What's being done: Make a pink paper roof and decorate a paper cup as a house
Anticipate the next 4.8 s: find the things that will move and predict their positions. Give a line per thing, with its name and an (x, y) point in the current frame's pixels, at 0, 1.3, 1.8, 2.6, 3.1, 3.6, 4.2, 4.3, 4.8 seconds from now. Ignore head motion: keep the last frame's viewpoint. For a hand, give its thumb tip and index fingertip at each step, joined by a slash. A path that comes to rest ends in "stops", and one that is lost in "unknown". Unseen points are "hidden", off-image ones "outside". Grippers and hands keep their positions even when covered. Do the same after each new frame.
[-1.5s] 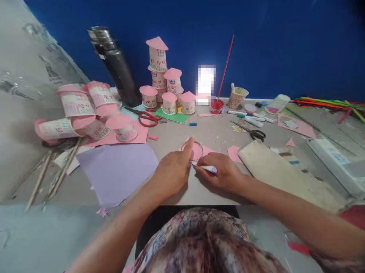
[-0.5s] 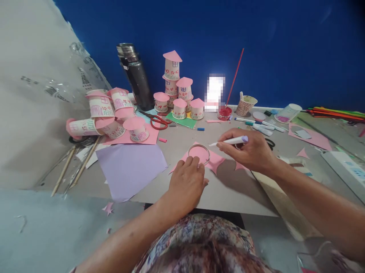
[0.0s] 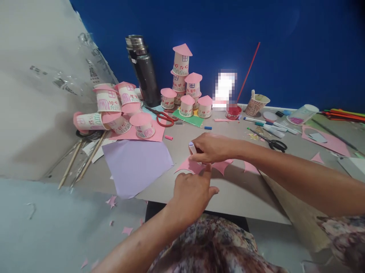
metal ring: hidden (187, 138) (176, 129) stops
white marker pen: (193, 149) (255, 126) (246, 130) (239, 134) (242, 132) (232, 139) stops
blue marker cap: (208, 128) (208, 128) (208, 127) (219, 135) (218, 132) (213, 134) stops
pink paper sheet with scalloped edge: (204, 165) (213, 154) (213, 154) (213, 154) (213, 154) (213, 154) (213, 157) (210, 155) (208, 159)
black-handled scissors: (270, 142) (270, 142) (270, 142) (270, 142) (270, 142) (272, 139) (280, 111) (280, 111) (248, 131)
left hand: (215, 190)/(207, 164) (186, 144)/(188, 147) (204, 128)/(205, 130) (221, 134)/(221, 136) (230, 127)/(223, 129) (213, 126)/(207, 132) (201, 154)/(197, 146) (200, 155)/(197, 147) (199, 158)/(198, 147)
right hand: (191, 157)/(199, 158) (251, 125)/(244, 124) (250, 123)/(237, 129) (244, 127)/(235, 133) (249, 122)/(234, 130) (277, 147)/(278, 145) (275, 121)/(269, 120) (272, 120)/(265, 121) (246, 136)/(241, 138)

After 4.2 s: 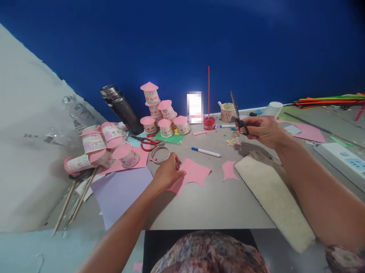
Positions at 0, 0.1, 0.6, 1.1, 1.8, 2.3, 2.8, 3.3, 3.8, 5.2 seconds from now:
pink paper sheet with scalloped edge: (190, 174) (188, 172) (187, 177) (186, 179) (179, 134) (182, 135) stops
black-handled scissors: (238, 120) (237, 120) (216, 144) (217, 144) (205, 145) (203, 149) (203, 149) (203, 150) stops
left hand: (184, 172)/(179, 164) (184, 172)/(180, 164) (183, 175)/(181, 165) (182, 175)/(180, 167) (176, 136)/(172, 130) (180, 140)/(179, 135) (181, 140)/(180, 134) stops
right hand: (237, 129)/(236, 128) (233, 129)/(232, 129) (214, 148)/(215, 149) (211, 150)/(211, 148) (204, 155)/(210, 166) (201, 158)/(210, 171) (204, 157)/(209, 172) (204, 159)/(210, 172) (202, 161)/(211, 172) (203, 163)/(213, 173)

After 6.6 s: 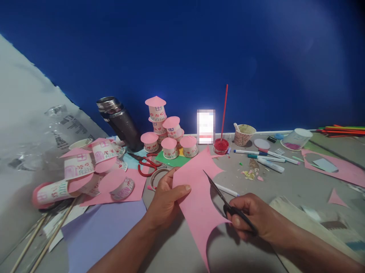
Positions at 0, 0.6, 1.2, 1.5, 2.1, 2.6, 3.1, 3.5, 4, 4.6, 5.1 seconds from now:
pink paper sheet with scalloped edge: (200, 197) (199, 204) (196, 207) (196, 208) (194, 212) (191, 216) (189, 221) (187, 225) (186, 230) (184, 236) (187, 224)
black-handled scissors: (227, 206) (228, 207) (229, 208) (229, 208) (229, 209) (228, 211) (230, 216) (231, 217) (231, 219) (231, 222) (231, 216)
left hand: (195, 187)/(190, 171) (196, 191)/(190, 174) (195, 193)/(191, 173) (194, 193)/(191, 174) (195, 198)/(192, 177) (190, 199)/(190, 172) unknown
right hand: (224, 221)/(239, 231) (223, 224)/(236, 231) (226, 229)/(237, 233) (224, 225)/(238, 234) (226, 232)/(236, 236) (228, 235)/(242, 239) (230, 239)/(241, 241) (232, 240)/(245, 244) (232, 241)/(247, 245) (234, 244)/(248, 247) (232, 238)/(247, 241)

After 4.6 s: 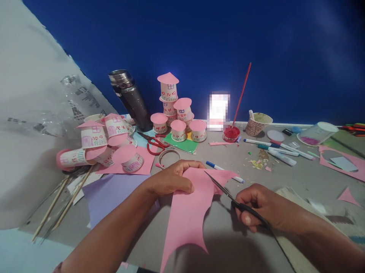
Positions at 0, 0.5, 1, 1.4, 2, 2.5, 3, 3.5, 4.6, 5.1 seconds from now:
pink paper sheet with scalloped edge: (189, 207) (193, 197) (192, 184) (191, 185) (190, 186) (189, 189) (188, 192) (187, 193) (217, 172) (195, 162)
black-handled scissors: (234, 202) (235, 196) (235, 192) (234, 192) (234, 193) (234, 194) (234, 195) (234, 196) (260, 166) (247, 167)
left hand: (193, 192)/(205, 175) (199, 185)/(203, 173) (202, 169)/(204, 164) (201, 170)/(202, 165) (200, 173)/(201, 168) (200, 175)/(201, 172) (201, 178)/(199, 175) (201, 181)/(198, 178) (228, 205)/(214, 202) (200, 154)/(200, 152)
right hand: (236, 218)/(247, 224) (235, 214)/(247, 220) (232, 207)/(244, 213) (232, 207)/(244, 213) (232, 210)/(245, 216) (232, 210)/(244, 217) (233, 211)/(242, 218) (232, 213)/(243, 219) (244, 181)/(246, 180) (239, 176)/(232, 183)

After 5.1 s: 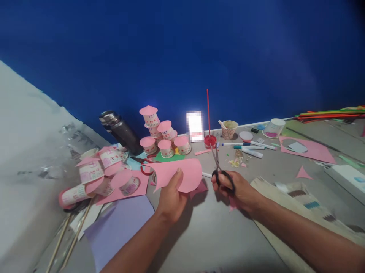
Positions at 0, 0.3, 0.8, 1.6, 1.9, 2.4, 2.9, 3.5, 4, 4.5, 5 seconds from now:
pink paper sheet with scalloped edge: (180, 174) (181, 164) stops
black-handled scissors: (218, 168) (215, 174) (214, 179) (213, 179) stops
left hand: (182, 166)/(183, 164) (181, 158)/(183, 154) (180, 159)/(182, 155) (182, 159)/(183, 156) (181, 159)/(183, 156) (179, 161)/(181, 155) (179, 162)/(182, 156) (182, 158)/(185, 158) (184, 158)/(188, 158) stops
right hand: (211, 177)/(211, 184) (213, 179)/(212, 194) (209, 186)/(217, 199) (209, 187)/(217, 201) (209, 190)/(218, 200) (209, 190)/(217, 200) (210, 191)/(219, 200) (210, 192)/(222, 200) stops

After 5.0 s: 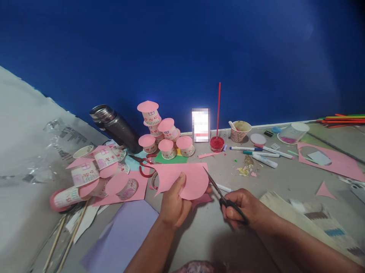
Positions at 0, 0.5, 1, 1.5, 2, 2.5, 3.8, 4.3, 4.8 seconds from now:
pink paper sheet with scalloped edge: (184, 179) (183, 179) (183, 179) (183, 179) (184, 181) (184, 181) (183, 183) (183, 183) (212, 196)
black-handled scissors: (223, 198) (223, 199) (222, 199) (222, 199) (222, 200) (222, 200) (223, 203) (225, 193) (233, 187)
left hand: (189, 172)/(194, 171) (188, 172)/(194, 174) (189, 173)/(200, 179) (188, 173)/(199, 179) (190, 176)/(201, 179) (191, 176)/(204, 187) (190, 180)/(205, 193) (193, 183)/(206, 196) (219, 201)/(216, 210)
right hand: (220, 213)/(230, 221) (220, 215)/(230, 222) (220, 217)/(230, 222) (221, 217)/(232, 222) (221, 218)/(230, 223) (220, 218)/(231, 223) (222, 223)/(233, 225) (219, 212)/(232, 215) (221, 207)/(226, 200)

